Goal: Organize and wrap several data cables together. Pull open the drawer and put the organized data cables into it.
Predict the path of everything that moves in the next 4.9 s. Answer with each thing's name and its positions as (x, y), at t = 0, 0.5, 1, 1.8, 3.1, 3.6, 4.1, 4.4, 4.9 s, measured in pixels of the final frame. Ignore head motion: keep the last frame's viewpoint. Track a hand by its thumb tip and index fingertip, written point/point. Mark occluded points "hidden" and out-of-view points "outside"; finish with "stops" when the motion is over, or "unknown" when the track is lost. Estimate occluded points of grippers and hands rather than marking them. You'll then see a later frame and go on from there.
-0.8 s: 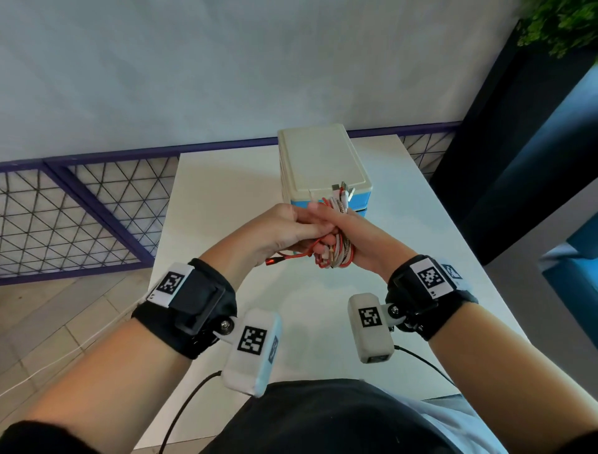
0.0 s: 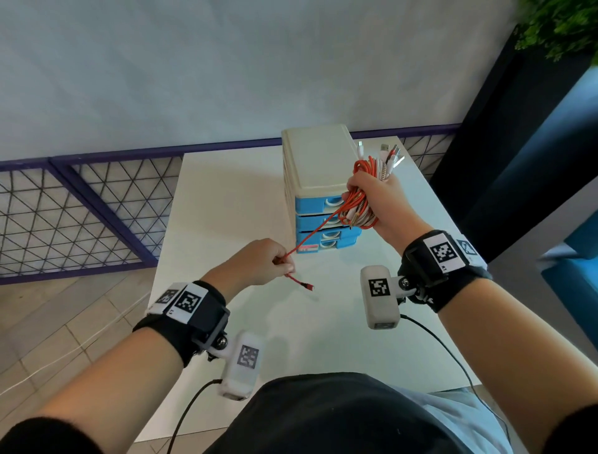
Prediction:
bundle of red and white data cables: (362, 194) (350, 196) (354, 198) (354, 213) (345, 213) (340, 229) (340, 257) (330, 245) (326, 249)
left hand: (291, 266)/(291, 272) (319, 243)/(318, 242) (297, 231)/(298, 244) (282, 206)/(286, 225) (312, 206)/(312, 209) (309, 233)/(321, 186) (323, 232)/(334, 218) (316, 238)/(317, 223) (318, 264)/(321, 244)
right hand: (350, 183)/(356, 181) (334, 184)/(336, 180) (338, 184)/(333, 181) (338, 213)/(339, 213) (325, 198)/(324, 202) (321, 228)/(321, 232) (309, 252)/(308, 257) (306, 262)/(317, 238) (333, 252)/(333, 241)

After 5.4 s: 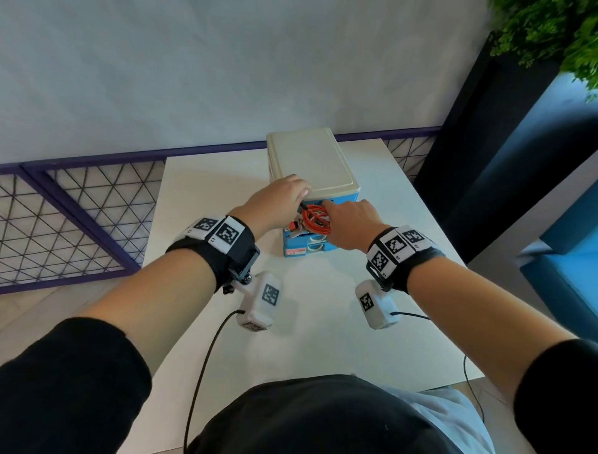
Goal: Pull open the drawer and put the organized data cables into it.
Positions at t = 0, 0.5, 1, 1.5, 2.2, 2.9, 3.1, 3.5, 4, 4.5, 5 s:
bundle of red and white data cables: (314, 219) (343, 207) (330, 219) (318, 219) (316, 215) (309, 211) (317, 216) (309, 217) stops
blue plastic drawer: (326, 202) (324, 224) (322, 237) (322, 237) (322, 237) (322, 237) (322, 237) (322, 237) (337, 240) (337, 239) (330, 234)
left hand: (304, 191)/(309, 192) (308, 229)/(307, 198) (317, 230)/(313, 189) (315, 217)/(316, 202) (307, 213)/(313, 204) (306, 226)/(304, 215) (305, 230)/(300, 219) (311, 244)/(309, 184) (321, 262)/(310, 188) (314, 265)/(311, 190) (316, 263)/(311, 190)
right hand: (328, 227)/(325, 210) (367, 229)/(351, 216) (354, 227)/(357, 222) (328, 231)/(338, 226) (325, 230)/(333, 218) (313, 223)/(339, 201) (314, 213)/(334, 204) (311, 221)/(321, 203) (315, 226)/(320, 225) (315, 224)/(324, 227) (309, 221)/(325, 221)

